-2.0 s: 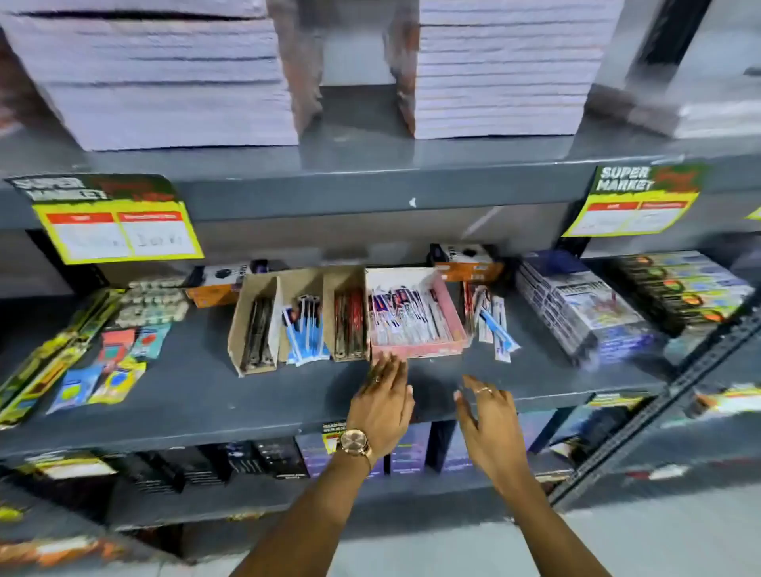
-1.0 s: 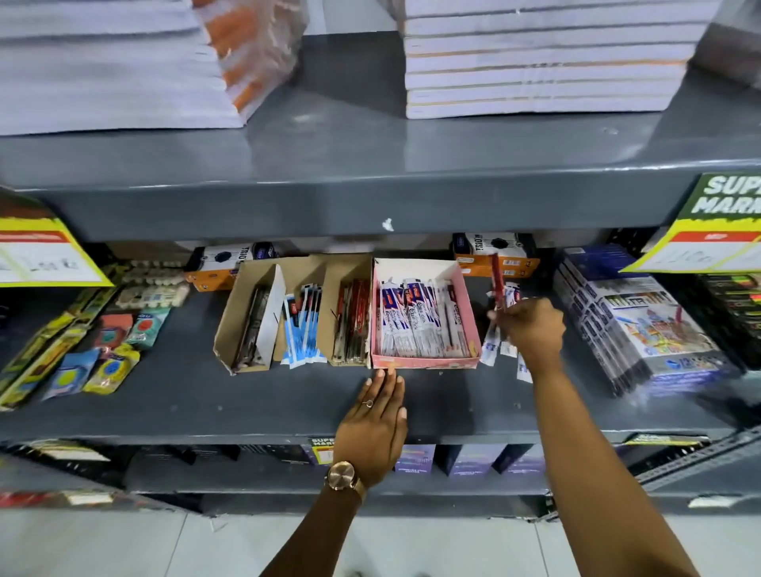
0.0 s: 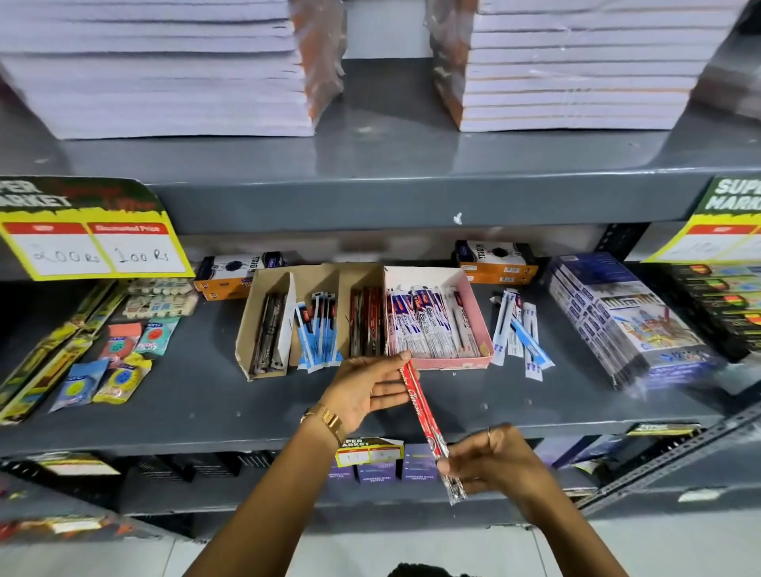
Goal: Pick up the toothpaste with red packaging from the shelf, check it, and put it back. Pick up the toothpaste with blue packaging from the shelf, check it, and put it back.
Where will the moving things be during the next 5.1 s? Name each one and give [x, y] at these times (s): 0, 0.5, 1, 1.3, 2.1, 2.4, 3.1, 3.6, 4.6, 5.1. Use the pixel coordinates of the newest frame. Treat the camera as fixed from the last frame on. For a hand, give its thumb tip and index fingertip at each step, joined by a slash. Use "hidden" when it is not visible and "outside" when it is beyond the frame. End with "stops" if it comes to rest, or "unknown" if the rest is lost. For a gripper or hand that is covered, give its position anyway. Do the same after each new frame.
red slim toothpaste packet: [430, 428] [397, 338] [351, 309] [351, 306] hidden hidden hidden hidden hidden hidden
blue slim toothpaste packet: [531, 343] [531, 343] [531, 343] [531, 343] [526, 334] [537, 330] [443, 415] [421, 433] [300, 334] [300, 335]
left hand: [410, 359]/[414, 363] [348, 364]/[354, 367] [317, 418]/[327, 404] [318, 420]/[327, 404] [413, 412]/[414, 405] [416, 412]/[415, 401] [399, 344]/[426, 356] [391, 364]/[412, 371] [256, 417]/[262, 396] [261, 412]/[264, 400]
right hand: [440, 473]/[440, 467] [400, 379]/[406, 361] [360, 323]/[363, 315] [359, 333]/[363, 322] [520, 349]/[548, 345] [532, 342]/[546, 347] [459, 449]/[451, 442] [432, 470]/[429, 463] [307, 342]/[309, 326] [300, 330]/[312, 333]

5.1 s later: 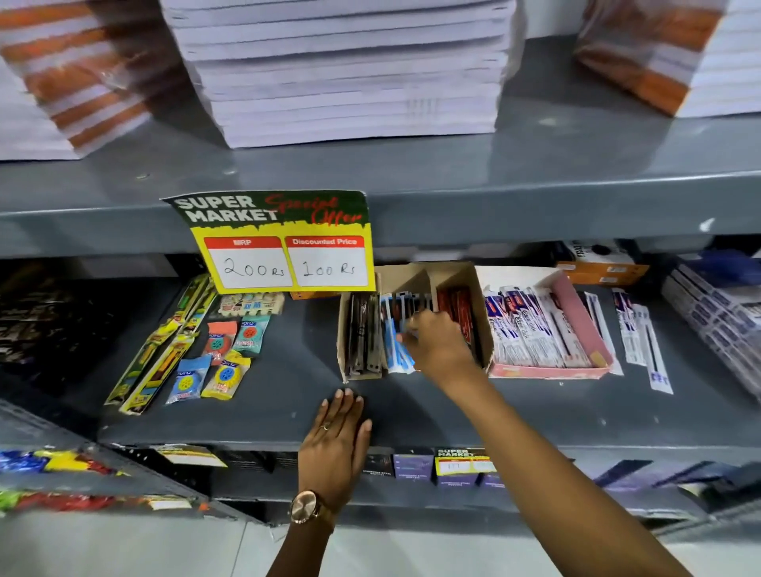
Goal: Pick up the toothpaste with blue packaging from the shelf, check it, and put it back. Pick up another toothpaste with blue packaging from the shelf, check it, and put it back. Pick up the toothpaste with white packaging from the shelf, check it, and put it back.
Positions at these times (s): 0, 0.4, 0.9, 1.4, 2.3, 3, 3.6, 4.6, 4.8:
blue slim toothpaste packet: [602, 332] [602, 332] [607, 328] [638, 346] [547, 463] [453, 362] [395, 322] hidden hidden
left hand: [366, 417]/[362, 403] [505, 439]/[489, 423] [539, 418]/[526, 413] [528, 390]/[541, 391] [513, 383]/[531, 394] [408, 407]/[403, 395] [361, 418]/[363, 404] [507, 432]/[493, 411] [530, 428]/[511, 409]
right hand: [403, 334]/[412, 337] [572, 323]/[565, 329] [625, 333]/[624, 321] [648, 365]/[650, 365] [566, 481]/[555, 468] [465, 385]/[463, 374] [400, 322]/[399, 314] [589, 321]/[582, 319] [644, 333]/[657, 351]

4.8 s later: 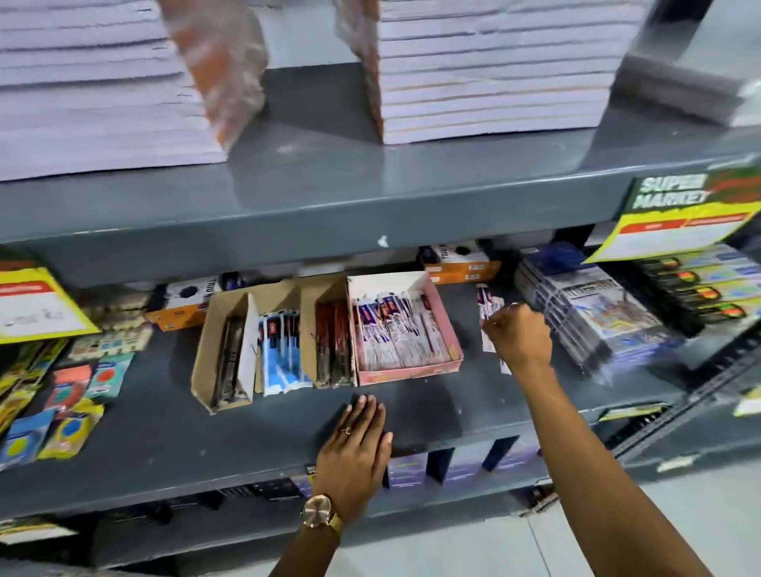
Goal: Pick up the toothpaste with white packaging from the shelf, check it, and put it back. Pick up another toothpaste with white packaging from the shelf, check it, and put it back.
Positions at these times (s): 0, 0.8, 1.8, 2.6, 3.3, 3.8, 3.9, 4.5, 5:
white slim toothpaste packet: [486, 315] [484, 315] [411, 472] [396, 328] hidden hidden hidden hidden hidden
white slim toothpaste packet: [503, 338] [503, 338] [503, 338] [503, 338] [502, 335] [508, 320] [509, 330] [416, 446] [408, 469]
left hand: [388, 430]/[380, 413] [388, 431]/[382, 413] [377, 408]/[399, 418] [362, 428]/[365, 416] [367, 427]/[369, 410] [366, 422]/[369, 409] [363, 408]/[367, 406] [380, 380]/[396, 387] [380, 394]/[402, 407]
right hand: [483, 325]/[495, 340] [482, 328]/[497, 316] [423, 508]/[419, 503] [393, 342]/[395, 330] [496, 361]/[541, 350] [503, 347]/[525, 329] [511, 346]/[535, 337] [434, 487]/[428, 479] [423, 504]/[418, 498]

